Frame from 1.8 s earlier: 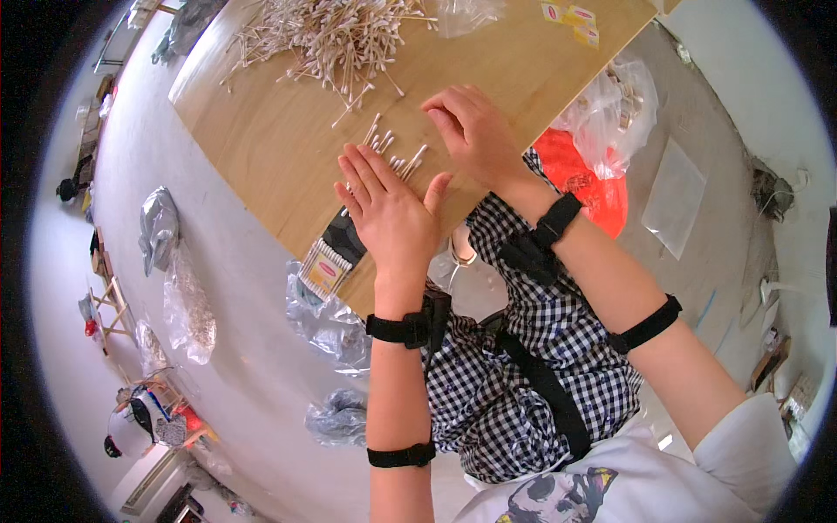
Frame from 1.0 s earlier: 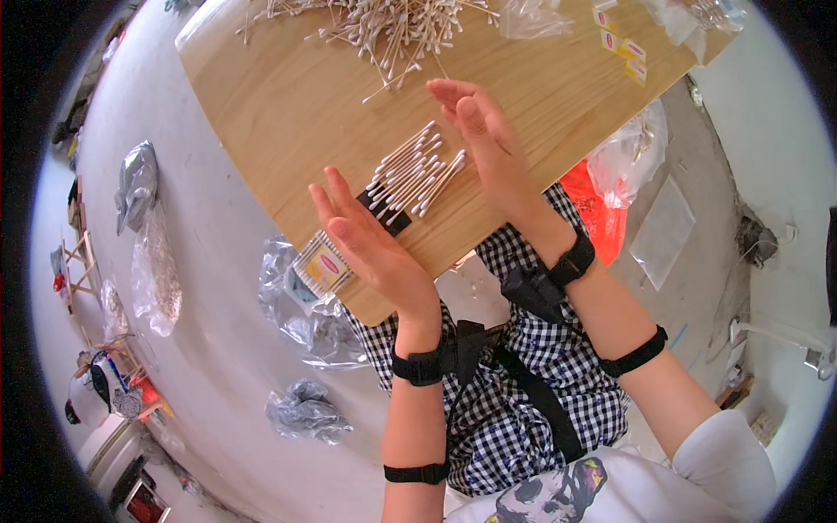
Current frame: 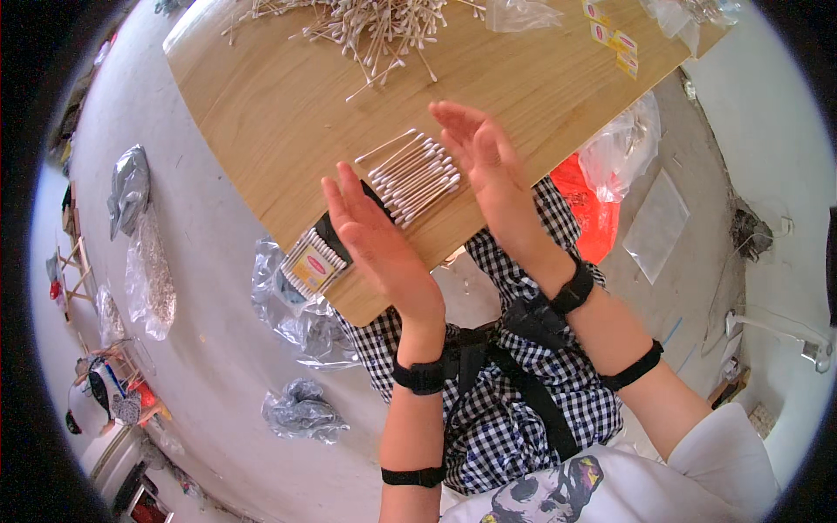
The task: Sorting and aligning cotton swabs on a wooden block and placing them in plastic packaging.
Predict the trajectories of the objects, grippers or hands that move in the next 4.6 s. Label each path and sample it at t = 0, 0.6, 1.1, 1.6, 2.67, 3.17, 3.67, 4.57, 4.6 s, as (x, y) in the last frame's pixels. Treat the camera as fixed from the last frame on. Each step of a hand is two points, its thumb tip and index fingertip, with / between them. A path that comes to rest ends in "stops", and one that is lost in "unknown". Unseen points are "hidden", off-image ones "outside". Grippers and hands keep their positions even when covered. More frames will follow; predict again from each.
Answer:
row of cotton swabs: (412, 178) (422, 176) (419, 168) (412, 185) (425, 171) (425, 172) (427, 169) stops
left hand: (333, 232)/(325, 180) (487, 211)/(399, 152) (467, 186)/(383, 135) (323, 197)/(307, 163) (478, 190)/(392, 150) (472, 196)/(385, 152) unknown
right hand: (487, 130)/(439, 110) (487, 115)/(464, 90) (478, 120)/(459, 94) (477, 109)/(434, 96) (443, 135)/(441, 127) (635, 201)/(635, 195) (590, 191)/(584, 180) (481, 160)/(467, 174) (480, 161)/(467, 174)

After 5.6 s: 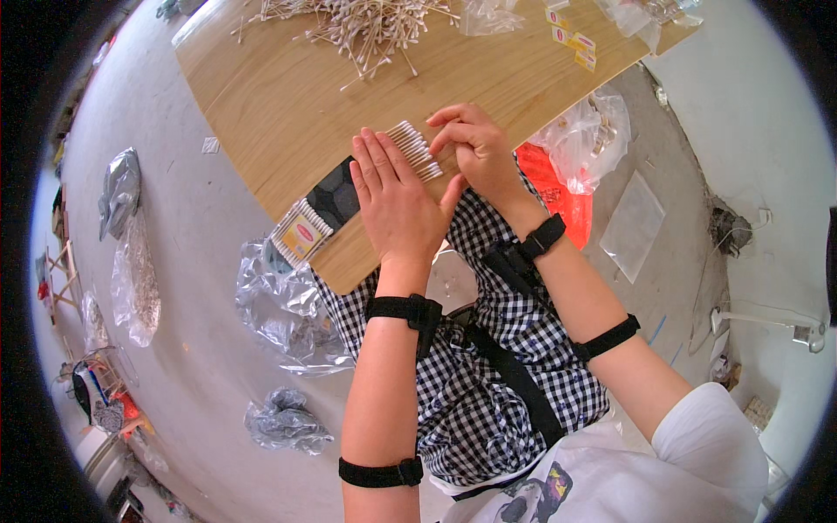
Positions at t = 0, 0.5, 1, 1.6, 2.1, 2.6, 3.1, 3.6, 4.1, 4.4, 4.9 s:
row of cotton swabs: (412, 153) (412, 153) (413, 153) (413, 153) (414, 157) (415, 162) (416, 173) (412, 181) (397, 182) (387, 195) (389, 198)
small bunch of cotton swabs: hidden hidden hidden hidden hidden (400, 134) (399, 141) (385, 108) (373, 107) stops
right hand: (457, 141)/(438, 149) (445, 138)/(434, 143) (441, 140)/(434, 145) (448, 136)/(431, 138) (446, 135)/(430, 132) (440, 138)/(431, 141) (433, 150)/(427, 147) (403, 99)/(400, 88) (425, 136)/(403, 122) (381, 147)/(373, 104) (387, 157)/(352, 124)

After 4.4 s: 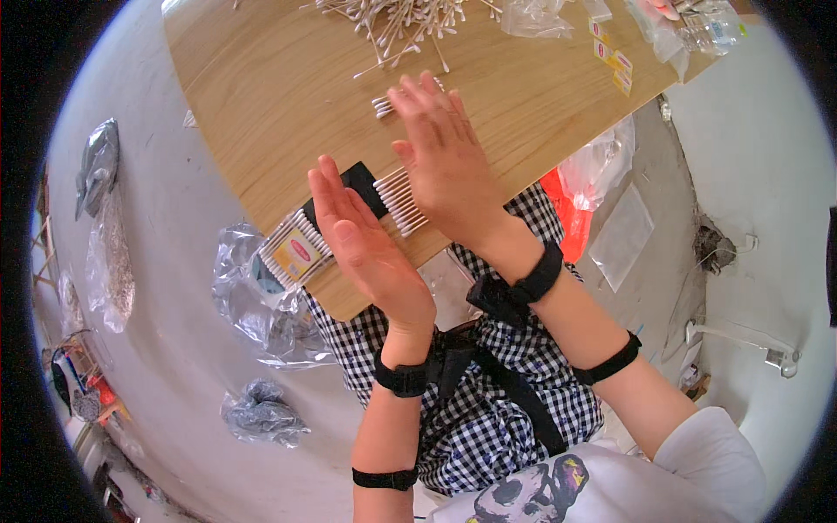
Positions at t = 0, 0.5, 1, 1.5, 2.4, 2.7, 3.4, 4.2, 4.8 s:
row of cotton swabs: (403, 200) (402, 202) (336, 217) (327, 227) hidden hidden hidden hidden hidden
small bunch of cotton swabs: (388, 103) (388, 103) (388, 103) (388, 103) (408, 97) (423, 138) (428, 153) (435, 147) hidden
row of cotton swabs: hidden hidden hidden hidden hidden hidden hidden (433, 134) (411, 156)
left hand: (325, 224)/(312, 169) (334, 221)/(322, 168) (255, 230)/(271, 247) (257, 226)/(290, 231) (244, 238)/(226, 227) (417, 181)/(409, 137) (422, 180)/(423, 156) (416, 172)/(412, 144) (410, 171)/(382, 126)
right hand: (400, 145)/(397, 94) (402, 155)/(367, 113) (323, 174)/(295, 137) (311, 188)/(281, 149) (438, 109)/(410, 75) (442, 150)/(415, 123) (402, 71)/(404, 63) (494, 104)/(490, 97) (420, 143)/(409, 140)

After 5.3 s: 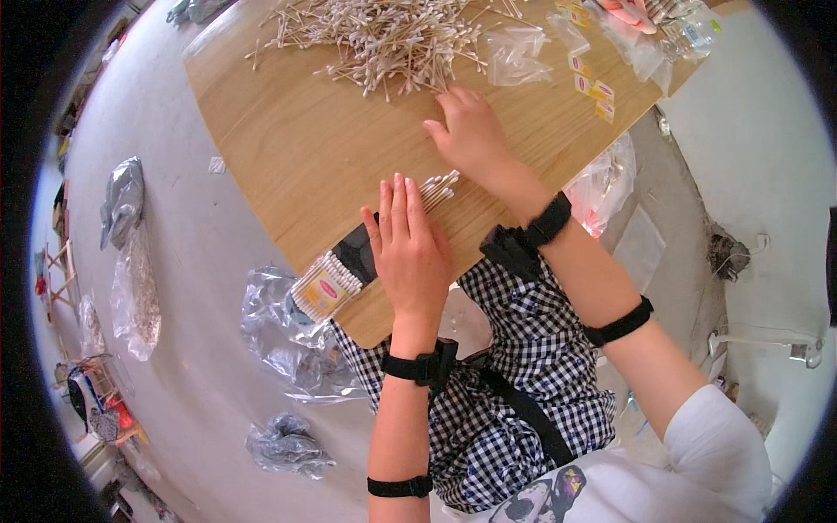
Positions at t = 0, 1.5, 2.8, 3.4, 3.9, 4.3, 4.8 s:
row of cotton swabs: (435, 191) (423, 177) (416, 206) (419, 206) (424, 213) (427, 211) (441, 209)
left hand: (421, 220)/(409, 182) (463, 207)/(395, 161) (351, 213)/(326, 184) (341, 205)/(330, 169) (360, 225)/(345, 182) (346, 216)/(333, 177) (483, 231)/(408, 180)
right hand: (427, 125)/(435, 101) (477, 149)/(469, 141) (463, 140)/(443, 126) (451, 131)/(417, 116) (479, 164)/(434, 143) (487, 142)/(436, 120) (473, 163)/(455, 148)

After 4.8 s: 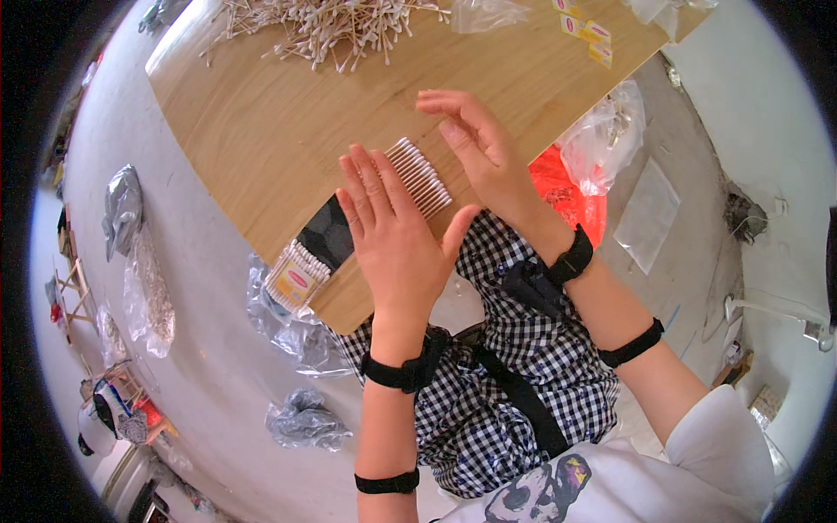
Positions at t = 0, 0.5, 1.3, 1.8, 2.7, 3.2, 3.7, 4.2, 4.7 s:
row of cotton swabs: (411, 180) (414, 169) (418, 163) (421, 159) (413, 169) (419, 168) (418, 167) (422, 169) (425, 168)
right hand: (442, 125)/(422, 109) (448, 186)/(448, 178) (440, 172)/(441, 166) (478, 150)/(467, 128) (596, 211)/(589, 201) (467, 169)/(452, 177) (467, 170)/(462, 178) (467, 164)/(457, 169) (463, 163)/(452, 164)

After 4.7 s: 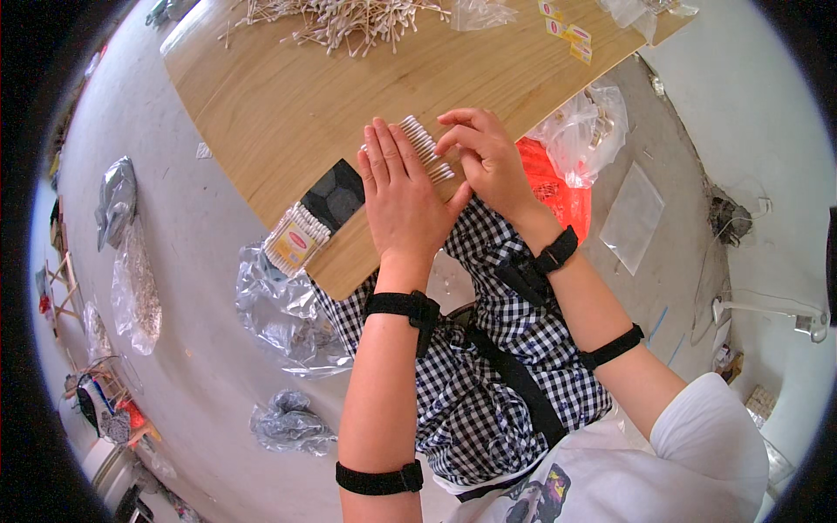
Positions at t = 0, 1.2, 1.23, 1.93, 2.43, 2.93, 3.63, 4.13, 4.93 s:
row of cotton swabs: (421, 150) (423, 157) (423, 157) (426, 168) (425, 176) (428, 177) (397, 180) (334, 199) (336, 195)
small bunch of cotton swabs: hidden (410, 132) (410, 132) (408, 138) (402, 144) (403, 140) (376, 115) (384, 106) (384, 106)
left hand: (465, 179)/(391, 127) (466, 179)/(392, 126) (466, 179)/(392, 126) (474, 189)/(390, 131) (469, 201)/(386, 140) (471, 198)/(389, 138) (385, 212)/(332, 177) (279, 250)/(274, 212) (305, 298)/(295, 264)
right hand: (456, 149)/(446, 148) (452, 143)/(442, 136) (452, 143)/(441, 136) (458, 116)/(438, 122) (439, 142)/(434, 147) (438, 142)/(432, 143) (397, 131)/(391, 96) (335, 164)/(309, 133) (374, 214)/(373, 205)

